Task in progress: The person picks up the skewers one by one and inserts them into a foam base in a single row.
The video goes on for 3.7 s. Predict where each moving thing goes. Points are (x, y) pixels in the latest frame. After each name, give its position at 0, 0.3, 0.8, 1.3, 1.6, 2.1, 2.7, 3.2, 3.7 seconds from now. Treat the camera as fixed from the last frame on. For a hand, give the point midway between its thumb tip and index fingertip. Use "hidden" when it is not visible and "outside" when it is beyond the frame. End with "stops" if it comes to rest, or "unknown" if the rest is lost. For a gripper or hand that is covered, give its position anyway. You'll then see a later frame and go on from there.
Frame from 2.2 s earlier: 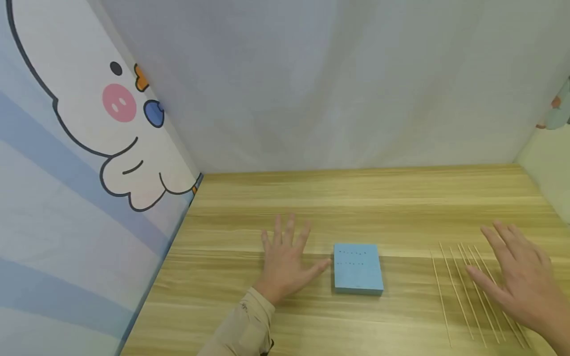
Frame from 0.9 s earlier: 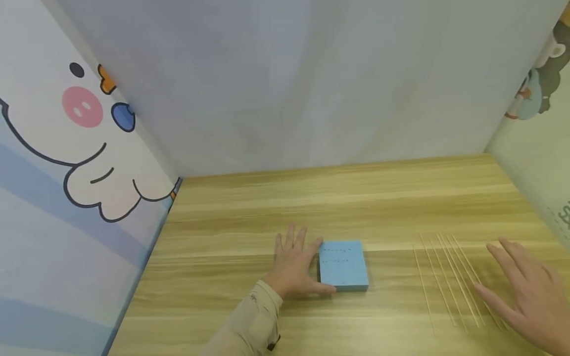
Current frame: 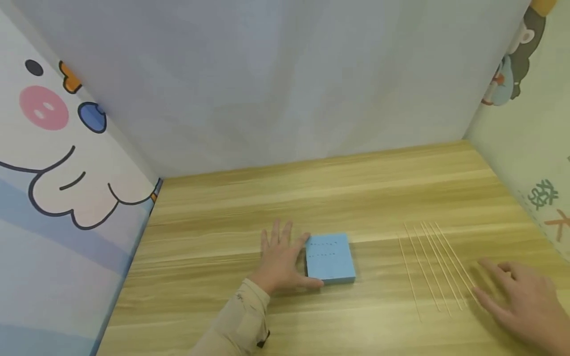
thin bamboo skewer: (457, 257) (457, 257) (460, 259) (495, 272) (496, 292) (495, 290) (495, 290) (495, 291) (496, 274)
right hand: (457, 268) (456, 276) (462, 280) (469, 288) (462, 292) (458, 289) (458, 284) (459, 285) (463, 271)

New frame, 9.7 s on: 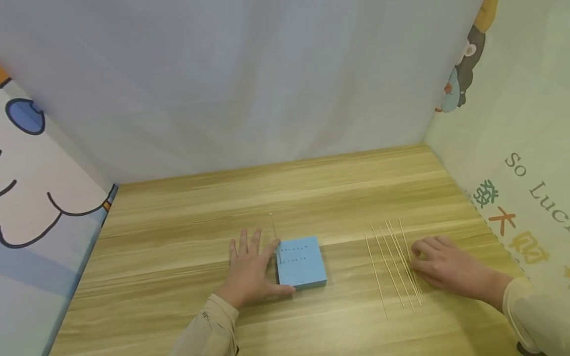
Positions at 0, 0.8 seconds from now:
thin bamboo skewer: (411, 259) (432, 263)

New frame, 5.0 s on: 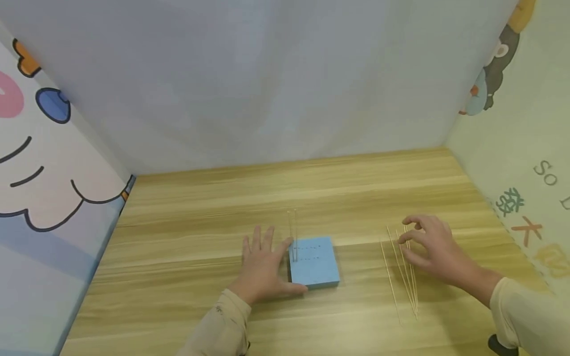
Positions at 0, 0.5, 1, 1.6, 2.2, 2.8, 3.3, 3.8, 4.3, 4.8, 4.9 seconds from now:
thin bamboo skewer: (413, 267) (413, 267) (418, 264) (426, 264) (435, 270) (436, 253) (390, 221) (326, 215) (306, 233) stops
right hand: (391, 245) (404, 264) (407, 267) (411, 267) (421, 264) (423, 246) (384, 216) (324, 217) (304, 229) stops

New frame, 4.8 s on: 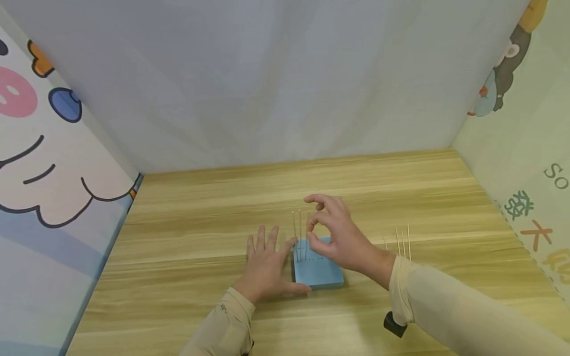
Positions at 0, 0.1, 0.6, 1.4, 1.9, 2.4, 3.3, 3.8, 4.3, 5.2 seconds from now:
thin bamboo skewer: (411, 265) (411, 265) (411, 265) (411, 265) (411, 265) (411, 265) (428, 269) (428, 269) (433, 278) (407, 229)
right hand: (306, 232) (305, 232) (305, 232) (370, 230) (404, 251) (401, 258) (415, 262) (416, 263) (423, 258) (393, 226)

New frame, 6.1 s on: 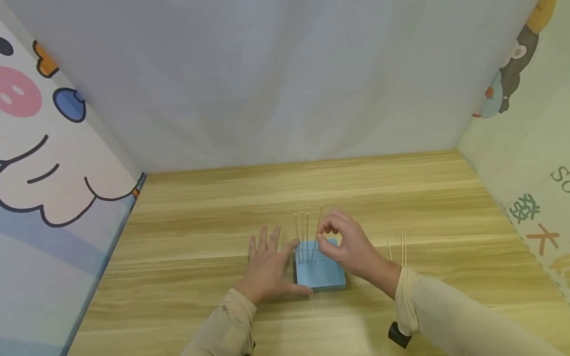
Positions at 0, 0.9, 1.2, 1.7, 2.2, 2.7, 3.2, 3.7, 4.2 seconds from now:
thin bamboo skewer: (406, 273) (406, 273) (406, 273) (406, 273) (406, 273) (411, 274) (434, 279) (431, 271) (399, 235)
right hand: (314, 234) (310, 238) (313, 238) (372, 241) (402, 260) (400, 264) (416, 266) (420, 253) (388, 230)

